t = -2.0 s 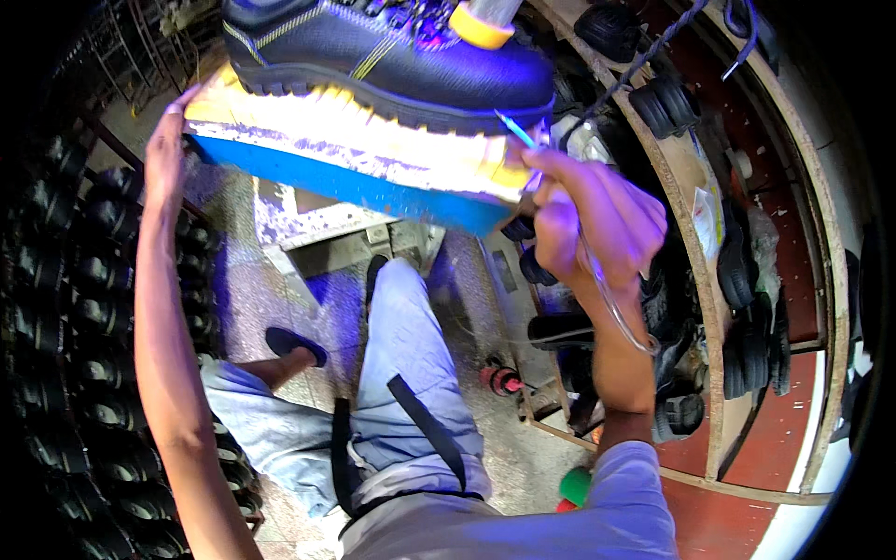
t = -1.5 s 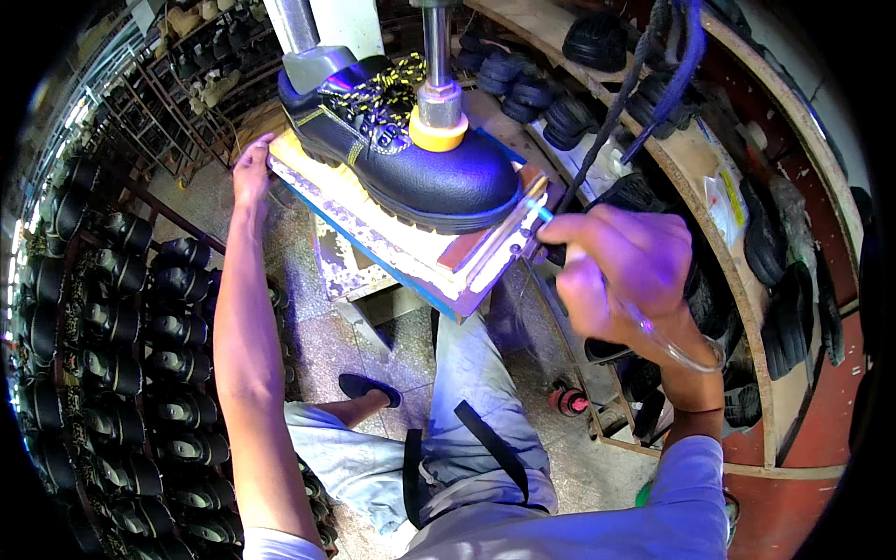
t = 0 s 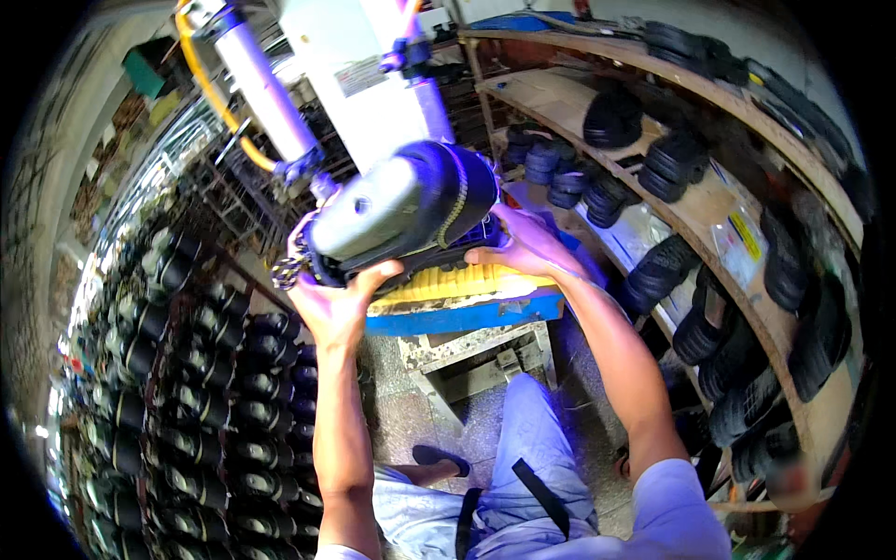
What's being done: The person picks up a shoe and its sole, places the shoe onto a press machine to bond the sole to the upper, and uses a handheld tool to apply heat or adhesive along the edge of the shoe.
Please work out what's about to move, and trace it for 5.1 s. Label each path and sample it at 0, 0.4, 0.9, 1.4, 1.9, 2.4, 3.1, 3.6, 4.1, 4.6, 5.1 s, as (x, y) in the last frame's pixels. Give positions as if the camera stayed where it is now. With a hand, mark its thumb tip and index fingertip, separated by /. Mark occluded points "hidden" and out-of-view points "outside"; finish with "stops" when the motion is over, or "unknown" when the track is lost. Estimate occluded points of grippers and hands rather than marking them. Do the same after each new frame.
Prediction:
black shoe upper on a last: (396, 210) (345, 398) (348, 498) (405, 513) (363, 510) hidden hidden hidden hidden hidden hidden
black shoe upper on a last: hidden hidden hidden hidden hidden hidden (415, 435) (443, 450) (383, 235) (422, 224) (419, 224)
blue-tipped marking pen with clear tube: hidden (551, 249) hidden hidden hidden hidden (525, 412) (534, 336) (538, 230) (543, 234) (563, 233)
blue and yellow swivel platform: (462, 297) (462, 297) (462, 297) (462, 297) (462, 297) (462, 297) (462, 297) (462, 297) (462, 297) (444, 303) (446, 306)
black rubber sole: (441, 258) (416, 242) (426, 228) (462, 187) hidden hidden (431, 232) (431, 232) (443, 257) (442, 268) (443, 269)
left hand: (401, 258)/(340, 214) (327, 438)/(316, 388) (334, 501)/(316, 470) (422, 514)/(399, 500) (341, 478)/(337, 474) (359, 424)/(349, 433) (434, 510)/(405, 478) (389, 428)/(386, 403) (346, 302)/(315, 242) (377, 284)/(356, 233) (380, 285)/(356, 239)
right hand: (470, 260)/(477, 212) (479, 254)/(491, 208) (495, 231)/(518, 187) (536, 197)/(552, 176) (495, 197)/(522, 154) (501, 289)/(525, 250) (499, 419)/(511, 394) (530, 440)/(505, 422) (484, 262)/(493, 204) (487, 257)/(484, 210) (493, 253)/(500, 204)

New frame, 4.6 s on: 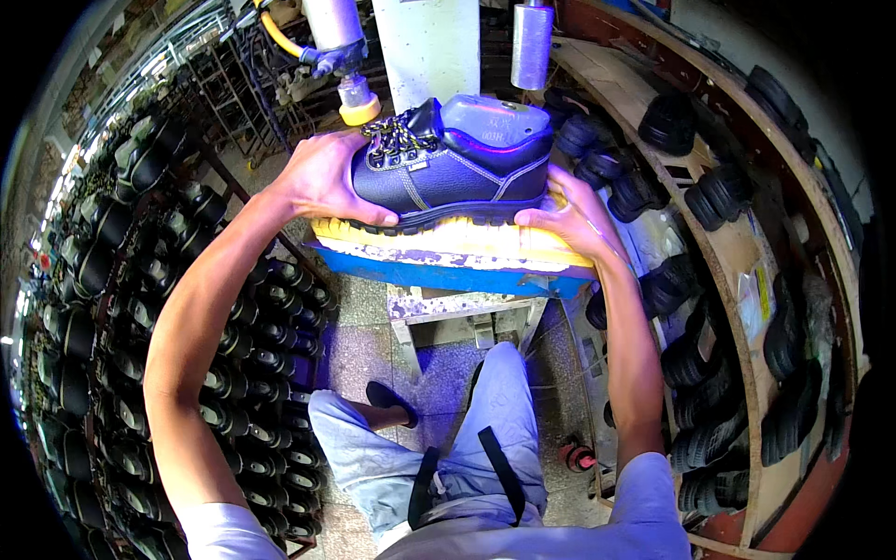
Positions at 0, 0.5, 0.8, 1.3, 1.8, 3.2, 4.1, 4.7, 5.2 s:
black shoe upper on a last: (451, 161) (449, 160) (432, 165) (430, 170) (444, 164) (438, 158) (428, 176) (462, 233) (466, 231)
blue-tipped marking pen with clear tube: (581, 213) (598, 218) (600, 211) (603, 206) (601, 221) (597, 219) (655, 253) (624, 379) (557, 394)
blue and yellow swivel platform: (451, 255) (451, 259) (443, 258) (445, 260) (450, 261) (444, 253) (449, 253) (452, 306) (459, 302)
black rubber sole: (455, 214) (456, 215) (442, 218) (444, 218) (456, 217) (442, 210) (444, 216) (466, 282) (467, 283)
left hand: (383, 219)/(368, 153) (387, 221)/(366, 159) (335, 211)/(342, 149) (336, 208)/(347, 145) (403, 221)/(368, 163) (344, 189)/(346, 141) (338, 232)/(333, 171) (506, 372)/(519, 347) (525, 381)/(532, 352)
right hand: (515, 219)/(521, 166) (520, 215)/(536, 164) (522, 209)/(525, 160) (530, 210)/(531, 165) (524, 214)/(526, 164) (537, 187)/(543, 157) (637, 213)/(627, 193) (616, 376)/(583, 332) (532, 367)/(513, 342)

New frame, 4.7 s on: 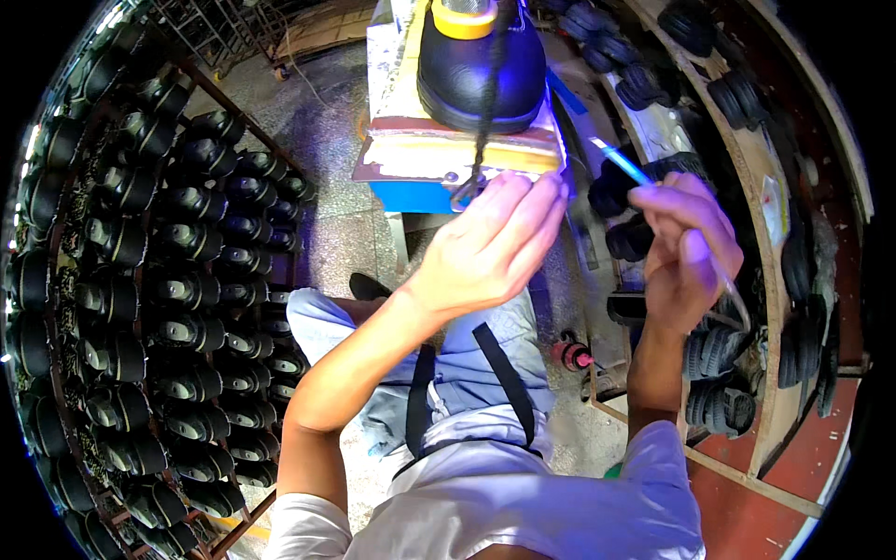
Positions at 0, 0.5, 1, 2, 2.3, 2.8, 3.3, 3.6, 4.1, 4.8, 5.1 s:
black shoe upper on a last: (480, 56) (485, 55) (413, 46) (507, 23) (459, 35) (573, 28) (593, 37) (502, 26) (483, 48) (481, 5) outside
blue-tipped marking pen with clear tube: (693, 231) (625, 236) (518, 168) (609, 169) (547, 154) (549, 141) (643, 166) (678, 193) (711, 212) (723, 182) (659, 158)
blue and yellow swivel platform: (462, 147) (472, 142) (430, 113) (499, 117) (453, 113) (468, 93) (477, 102) (471, 119) (451, 133) (459, 96) (429, 104)
black rubber sole: (480, 119) (482, 118) (430, 79) (493, 66) (480, 56) (584, 50) (548, 51) (490, 76) (451, 91) (470, 50) (435, 87)
left hand: (531, 230)/(551, 194) (554, 241)/(566, 201) (390, 171)/(358, 151) (489, 193)/(473, 161) (327, 147)/(330, 126) (292, 86)/(302, 75) (286, 74)/(303, 60) (304, 31)/(328, 30) (330, 9)/(355, 17) (309, 98)/(308, 79) (419, 222)/(423, 197)
right hand: (688, 223)/(638, 172) (592, 196)/(563, 165) (471, 125)/(436, 99) (568, 122)/(547, 95) (511, 109)/(481, 83) (513, 74)/(493, 45) (612, 112)/(609, 86) (650, 150)/(641, 116) (669, 167)/(664, 142) (726, 168)/(684, 108) (638, 86)/(591, 58)

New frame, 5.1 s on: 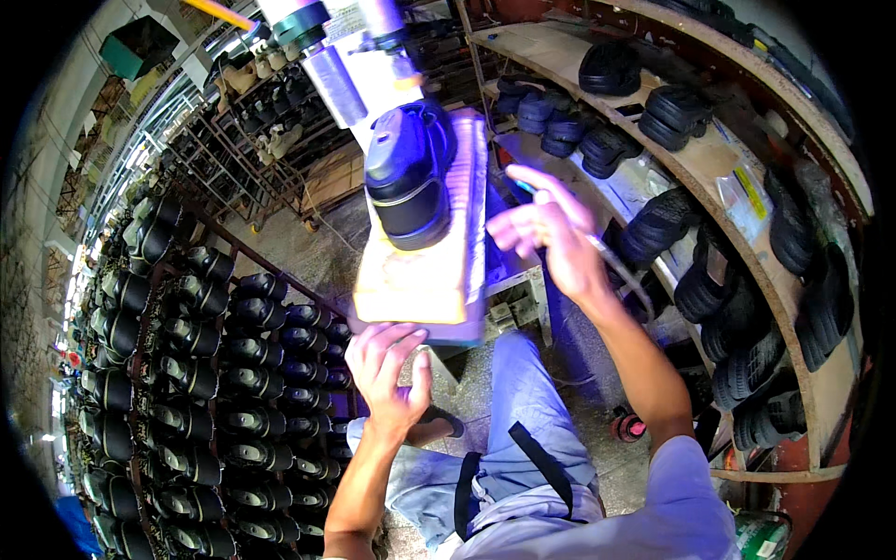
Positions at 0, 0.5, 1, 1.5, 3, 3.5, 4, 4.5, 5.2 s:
black shoe upper on a last: (410, 168) (406, 161) (479, 233) (562, 349) (412, 388) (408, 434) (369, 420) (376, 410) hidden
blue-tipped marking pen with clear tube: (588, 238) hidden hidden hidden (480, 413) (495, 460) (438, 443) (438, 373) (437, 362)
blue and yellow swivel platform: (420, 252) (441, 246) (445, 229) stops
black rubber sole: (417, 239) (415, 206) (410, 186) stops
left hand: (420, 353)/(418, 335) (415, 171)/(382, 128) (568, 324)/(578, 301) (552, 407)/(574, 386) (406, 415)/(389, 375) (387, 417)/(384, 395) (405, 471)/(358, 443) (366, 403)/(363, 419) (352, 329)/(343, 338)
right hand: (543, 189)/(507, 180) (460, 198)/(464, 149) (624, 230)/(610, 196) (566, 338)/(524, 340) (450, 432)/(443, 384) (466, 482)/(451, 443) (396, 467)/(399, 394) (422, 388)/(421, 370) (424, 365)/(438, 364)

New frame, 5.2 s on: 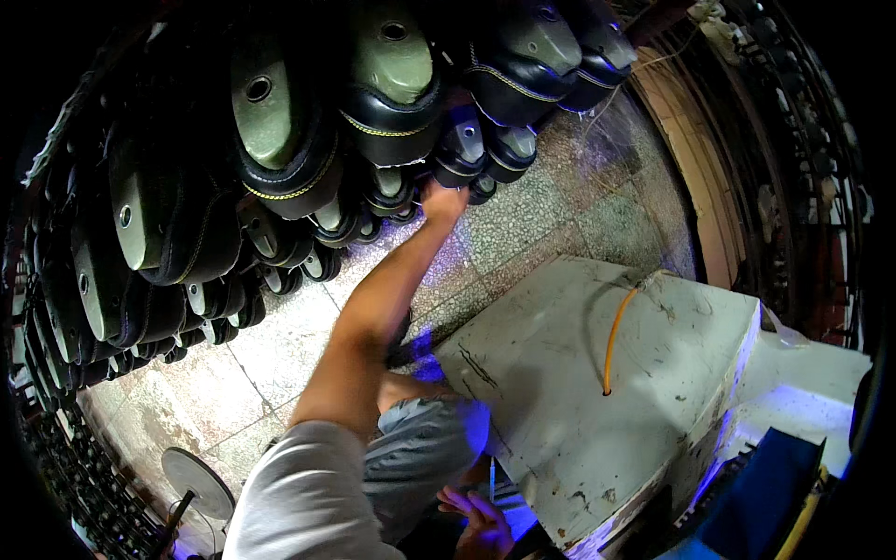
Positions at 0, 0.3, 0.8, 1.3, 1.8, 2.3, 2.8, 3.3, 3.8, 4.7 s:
black shoe upper with red collar trim on a last: hidden hidden (375, 206) outside outside hidden outside hidden (761, 553) outside
blue-tipped marking pen with clear tube: (491, 507) (498, 506) (492, 518) outside outside outside outside outside stops
blue and yellow swivel platform: (763, 504) (763, 504) (763, 504) (763, 504) (763, 504) (763, 504) (658, 553) (663, 541) (662, 531) (669, 541)
black rubber sole: outside outside outside outside outside outside outside outside (711, 557) outside
left hand: (468, 180)/(445, 164) (443, 159)/(422, 152) (367, 182)/(351, 180) outside outside unknown
right hand: (484, 506)/(481, 474) (492, 506)/(481, 473) (492, 522)/(468, 484) outside/(444, 539) outside outside/(735, 558) outside/(734, 559) outside/(737, 540) stops

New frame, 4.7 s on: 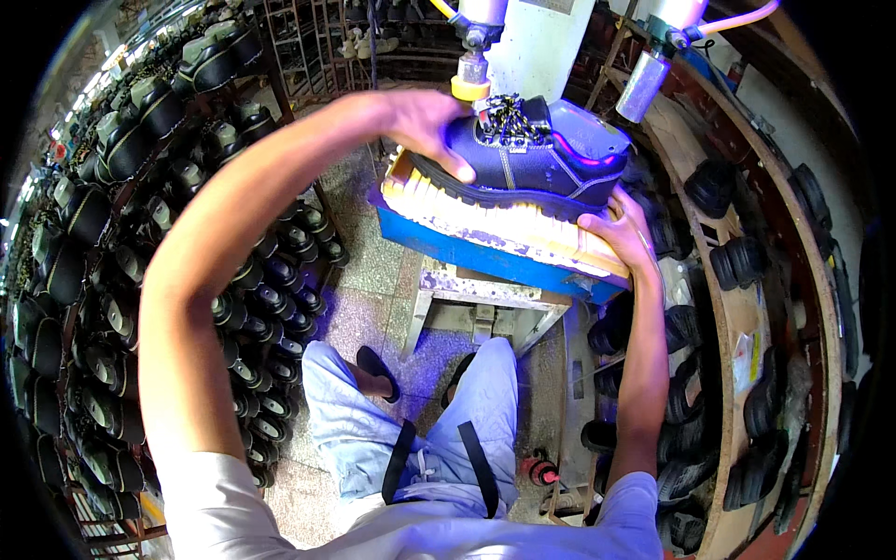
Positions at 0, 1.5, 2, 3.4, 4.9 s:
black shoe upper with red collar trim on a last: (529, 151) (523, 158) (520, 158) (518, 225) (493, 197)
blue-tipped marking pen with clear tube: (640, 235) (640, 244) (638, 246) (642, 367) (551, 281)
blue and yellow swivel platform: (501, 235) (502, 245) (502, 240) (492, 282) (498, 241)
black rubber sole: (511, 199) (507, 200) (505, 200) (505, 272) (494, 208)
left hand: (464, 183)/(476, 128) (418, 153)/(418, 119) (415, 167)/(439, 111) (535, 373)/(546, 360) (437, 263)/(393, 226)
right hand: (577, 219)/(587, 179) (599, 204)/(601, 178) (592, 206)/(592, 186) (648, 361)/(627, 319) (521, 243)/(506, 227)

